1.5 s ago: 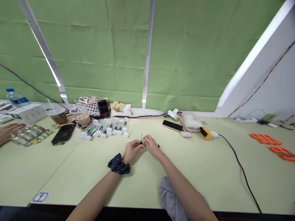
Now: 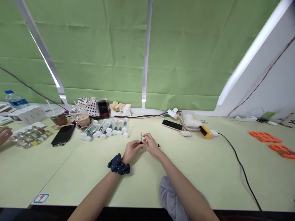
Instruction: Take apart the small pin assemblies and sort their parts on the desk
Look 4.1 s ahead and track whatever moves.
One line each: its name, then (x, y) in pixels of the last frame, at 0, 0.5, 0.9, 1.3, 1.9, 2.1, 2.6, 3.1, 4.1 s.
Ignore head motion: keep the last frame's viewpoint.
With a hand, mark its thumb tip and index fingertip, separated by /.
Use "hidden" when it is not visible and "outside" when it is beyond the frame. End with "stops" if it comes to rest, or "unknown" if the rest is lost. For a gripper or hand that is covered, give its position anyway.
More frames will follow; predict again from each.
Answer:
small black pin assembly: (141, 141) (141, 142) (141, 141) (140, 142) (140, 142) (140, 141) (135, 139) (133, 137) (141, 141)
small metal hex key: hidden hidden hidden hidden (143, 143) (143, 143) (141, 142) (144, 150) (144, 150)
left hand: (143, 145)/(144, 143) (143, 145)/(144, 143) (143, 145)/(144, 143) (143, 145)/(143, 142) (141, 144)/(142, 141) (141, 144)/(142, 142) (137, 140)/(137, 138) (133, 137)/(134, 134) (139, 142)/(140, 138)
right hand: (144, 140)/(144, 143) (144, 140)/(143, 143) (144, 141)/(144, 143) (143, 141)/(144, 144) (145, 141)/(145, 144) (144, 142)/(144, 145) (145, 142)/(145, 144) (153, 141)/(154, 142) (143, 145)/(145, 143)

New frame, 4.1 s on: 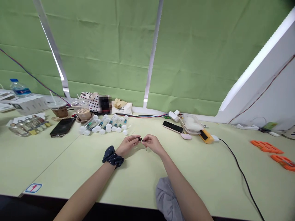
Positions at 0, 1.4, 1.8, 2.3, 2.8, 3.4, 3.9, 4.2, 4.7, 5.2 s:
right hand: (142, 143)/(144, 142) (144, 136)/(145, 138) (144, 135)/(143, 143) (143, 139)/(143, 138) (144, 136)/(143, 137) stops

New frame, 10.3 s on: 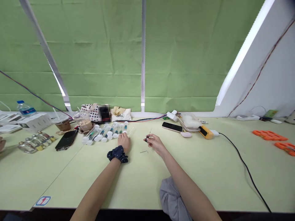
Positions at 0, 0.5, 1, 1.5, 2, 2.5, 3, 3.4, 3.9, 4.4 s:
small black pin assembly: (147, 139) (150, 136) (148, 136) (144, 139) (142, 141) (141, 140) (139, 139) (134, 140) (132, 140) (136, 143)
small metal hex key: (144, 152) (144, 152) (144, 152) (144, 152) (144, 152) (144, 152) (144, 152) (144, 152) (143, 150) (146, 139)
clear plastic tube: (130, 133) (138, 140) (138, 141) (139, 141) (140, 141) (139, 140) (138, 139) (135, 137) (132, 138) (138, 143)
left hand: (129, 138)/(127, 135) (131, 146)/(133, 141) (132, 146)/(134, 141) (133, 145)/(135, 141) (132, 145)/(135, 141) (132, 145)/(134, 140) (132, 144)/(134, 140) (130, 143)/(131, 138) (130, 143)/(130, 138) (133, 146)/(135, 141)
right hand: (147, 138)/(147, 137) (153, 133)/(152, 135) (153, 132)/(151, 133) (152, 132)/(151, 138) (150, 136)/(153, 138) (152, 133)/(153, 136) (151, 134)/(152, 135) (146, 141)/(146, 137) (147, 149)/(146, 150) (149, 137)/(147, 139)

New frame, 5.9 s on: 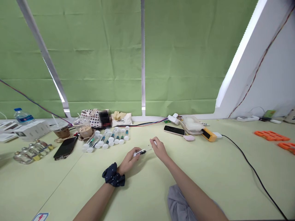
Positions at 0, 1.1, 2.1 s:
small black pin assembly: (142, 152) (136, 141) hidden
clear plastic tube: (143, 151) (138, 138) hidden
white tube cap: (153, 144) (142, 131) hidden
left hand: (140, 154)/(142, 151) (136, 145)/(135, 138) (111, 139)/(109, 132)
right hand: (151, 140)/(151, 144) (157, 137)/(155, 135) (154, 144)/(156, 144)

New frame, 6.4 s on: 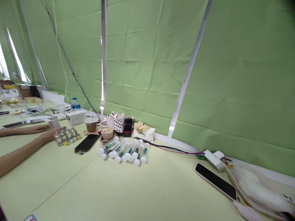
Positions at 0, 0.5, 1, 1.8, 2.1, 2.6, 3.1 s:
white-capped tube with teal pin assembly: (145, 152) (145, 152) (145, 152) (145, 152) (145, 152) (154, 165) (170, 194)

